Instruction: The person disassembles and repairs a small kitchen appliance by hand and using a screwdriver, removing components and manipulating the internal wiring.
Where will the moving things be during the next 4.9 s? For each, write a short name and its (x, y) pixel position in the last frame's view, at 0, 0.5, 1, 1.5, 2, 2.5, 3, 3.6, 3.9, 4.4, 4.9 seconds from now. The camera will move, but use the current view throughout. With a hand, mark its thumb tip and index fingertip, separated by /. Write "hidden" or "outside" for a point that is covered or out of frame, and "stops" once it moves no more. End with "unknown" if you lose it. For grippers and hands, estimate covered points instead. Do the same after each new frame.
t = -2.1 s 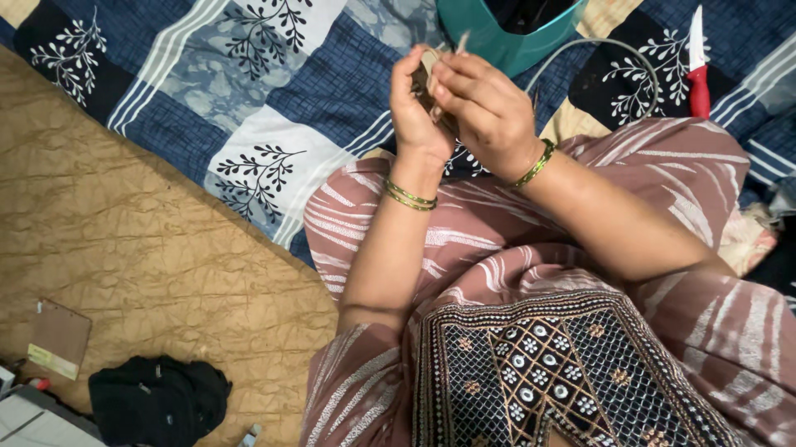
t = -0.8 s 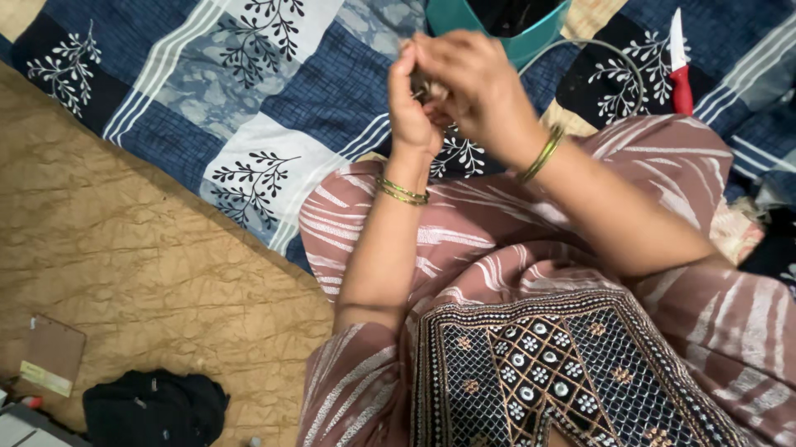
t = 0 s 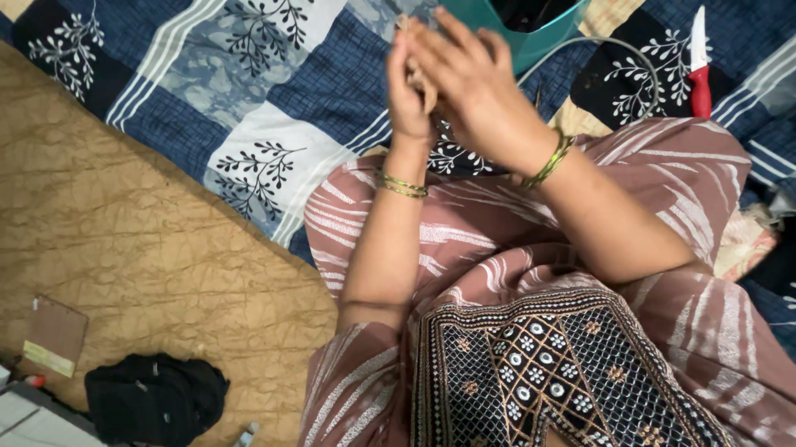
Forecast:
beige power plug with grey cord: (414, 70) (419, 71) (414, 65) (414, 58) (416, 47) (424, 53) (435, 45) (423, 43) (439, 47) (415, 42) (416, 43)
tan cloth rag: (427, 87) (425, 103) (492, 63) (435, 101) (427, 59) (451, 90) (449, 63) (444, 58) (467, 103) (498, 44) (423, 65)
left hand: (397, 51)/(421, 31) (418, 76)/(417, 48) (388, 38)/(418, 54) (386, 29)/(412, 42) (386, 29)/(408, 24) (393, 25)/(429, 31) (405, 29)/(431, 24) (389, 25)/(418, 18) (409, 19)/(442, 25) (384, 16)/(408, 15) (387, 21)/(399, 27)
right hand: (441, 101)/(410, 38) (439, 106)/(416, 75) (498, 53)/(486, 39) (445, 111)/(431, 87) (441, 79)/(445, 59) (451, 76)/(453, 81) (446, 72)/(452, 70) (447, 70)/(450, 51) (462, 60)/(454, 60) (506, 40)/(510, 23) (430, 82)/(435, 62)

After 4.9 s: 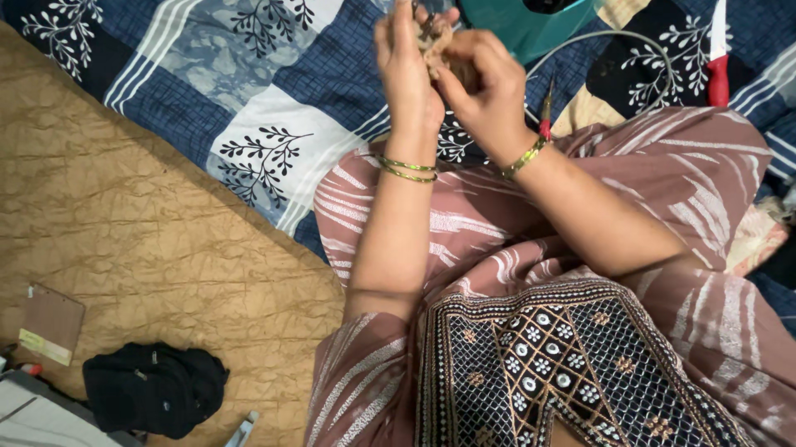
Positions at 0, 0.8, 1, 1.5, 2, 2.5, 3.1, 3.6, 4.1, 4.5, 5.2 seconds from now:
beige power plug with grey cord: (428, 30) (446, 34) (428, 39) (445, 38) (446, 39) (434, 33) (440, 44) (451, 50) (456, 53) (452, 48) (453, 58)
tan cloth rag: (437, 52) (481, 48) (443, 47) (475, 66) (467, 49) (451, 53) (450, 72) (458, 76) (464, 83) stops
left hand: (399, 5)/(411, 12) (420, 15)/(454, 11) (401, 15)/(443, 14) (424, 18)/outside (423, 15)/outside (412, 18)/outside (414, 20)/outside (432, 26)/(459, 25) (435, 28)/(462, 28) (427, 25)/(459, 25) (428, 29)/(457, 28)
right hand: (442, 70)/(449, 49) (492, 39)/(498, 22) (449, 69)/(446, 44) (459, 28)/(456, 26) (459, 65)/(461, 47) (457, 63)/(455, 45) (459, 75)/(457, 61) (467, 84)/(469, 65) (473, 83)/(472, 68) (472, 82)/(469, 69) (472, 85)/(469, 78)

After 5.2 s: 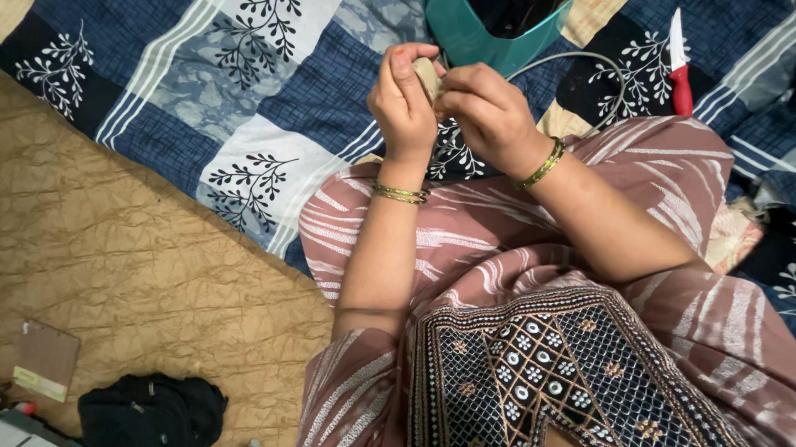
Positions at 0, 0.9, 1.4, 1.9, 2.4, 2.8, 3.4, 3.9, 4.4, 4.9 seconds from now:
beige power plug with grey cord: (427, 78) (430, 53) (438, 35) (440, 49) (442, 70) (471, 67) (467, 69) (470, 86) (369, 59) (344, 92)
tan cloth rag: (442, 97) (486, 95) (533, 68) (505, 96) (490, 100) (478, 104) (476, 125) (465, 123) (458, 55) (420, 46)
left hand: (399, 53)/(428, 50) (415, 31)/(423, 13) (424, 39)/(441, 15) (419, 39)/(447, 14) (413, 56)/(439, 35) (463, 68)/(477, 38) (458, 74)/(472, 53) (460, 58)/(468, 80) (366, 59)/(379, 37) (319, 87)/(368, 11)
right hand: (447, 102)/(442, 96) (489, 56)/(515, 34) (557, 41)/(560, 34) (521, 59)/(502, 47) (455, 85)/(450, 44) (474, 80)/(488, 85) (478, 87)/(479, 87) (479, 113)/(475, 98) (475, 42)/(482, 11) (374, 117)/(326, 59)

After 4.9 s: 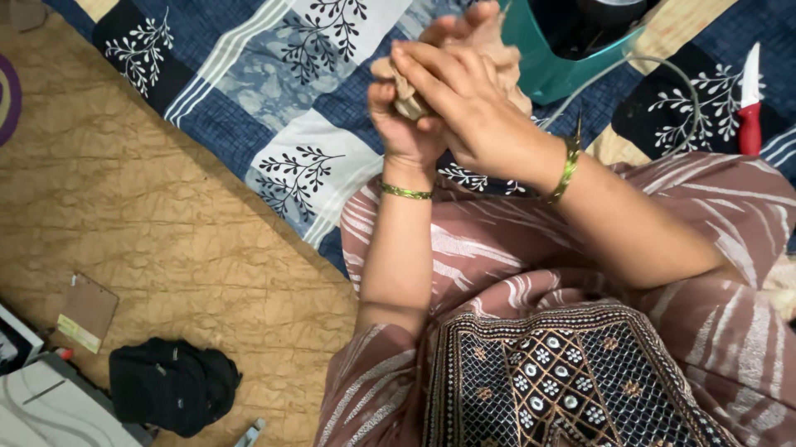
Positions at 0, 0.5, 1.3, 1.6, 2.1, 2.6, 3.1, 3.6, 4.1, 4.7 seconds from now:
beige power plug with grey cord: (409, 94) (402, 93) (417, 85) (430, 64) (417, 54) (417, 61) (415, 60) (423, 56) (427, 67) (423, 74)
tan cloth rag: (488, 60) (471, 58) (496, 81) (493, 58) (469, 39) (437, 56) (433, 57) (437, 52) (423, 44) (442, 84)
left hand: (388, 87)/(443, 24) (377, 87)/outside (368, 68)/(434, 20) (384, 47)/(427, 37) (394, 31)/(415, 30) (397, 36)/(421, 38) (401, 40)/(423, 38) (402, 34)/(425, 31) (405, 44)/(427, 37) (404, 42)/(421, 50)
right hand: (432, 121)/(401, 61) (434, 124)/(419, 102) (430, 117)/(435, 87) (448, 99)/(438, 65) (454, 26)/outside (432, 86)/(427, 71) (420, 74)/(426, 66) (425, 75)/(431, 68) (428, 44)/(437, 41) (436, 67)/(446, 64)

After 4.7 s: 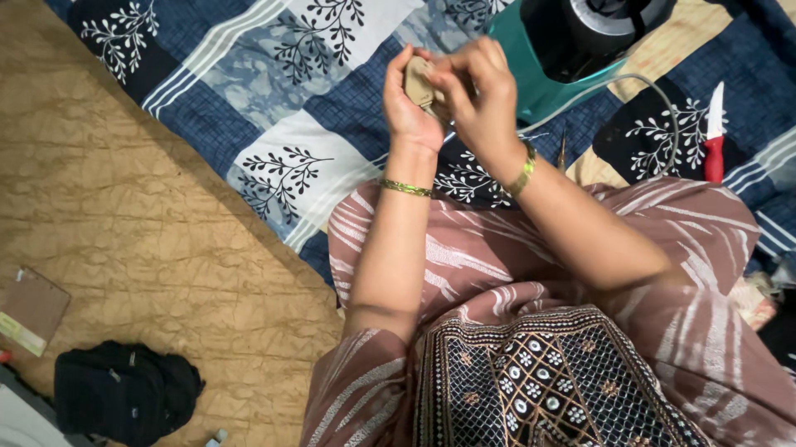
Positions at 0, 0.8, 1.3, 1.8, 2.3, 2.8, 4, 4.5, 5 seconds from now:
beige power plug with grey cord: (418, 82) (425, 86) (434, 92) (432, 87) (434, 82) (425, 87) (390, 88) (393, 61) (339, 79)
tan cloth rag: (439, 92) (455, 82) (465, 87) (462, 85) (461, 106) (440, 92) (476, 80) (420, 87) (420, 146)
left hand: (401, 49)/(417, 58) (410, 55)/(427, 62) (419, 58)/(439, 65) (416, 56)/(435, 62) (420, 57)/(431, 42) (410, 57)/(428, 58) (369, 56)/(387, 76) (356, 53)/(373, 32) (332, 49)/(339, 58)
right hand: (434, 75)/(444, 73) (441, 71)/(450, 74) (446, 78)/(455, 79) (452, 82)/(460, 83) (473, 81)/(481, 76) (432, 84)/(441, 68) (471, 64)/(476, 57) (411, 88)/(410, 75) (416, 138)/(431, 146)

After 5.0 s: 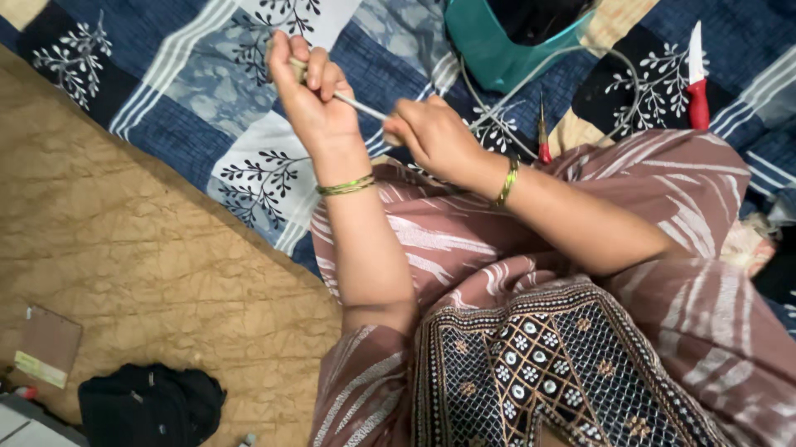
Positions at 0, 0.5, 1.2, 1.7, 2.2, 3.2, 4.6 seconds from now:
beige power plug with grey cord: (300, 70) (236, 109) (281, 77) (264, 127) (195, 142) (225, 153) (326, 68)
tan cloth rag: (394, 130) (614, 133) (342, 105) (368, 125) (596, 117) (565, 141) (359, 92)
left hand: (287, 39)/(296, 47) (212, 84)/(227, 91) (249, 78)/(256, 57) (219, 112)/(210, 99) (163, 144)/(171, 131) (196, 158)/(209, 147) (261, 53)/(303, 33)
right hand: (389, 122)/(407, 129) (594, 125)/(603, 129) (361, 138)/(334, 73) (374, 119)/(379, 104) (594, 118)/(587, 105) (547, 125)/(550, 137) (359, 85)/(349, 71)

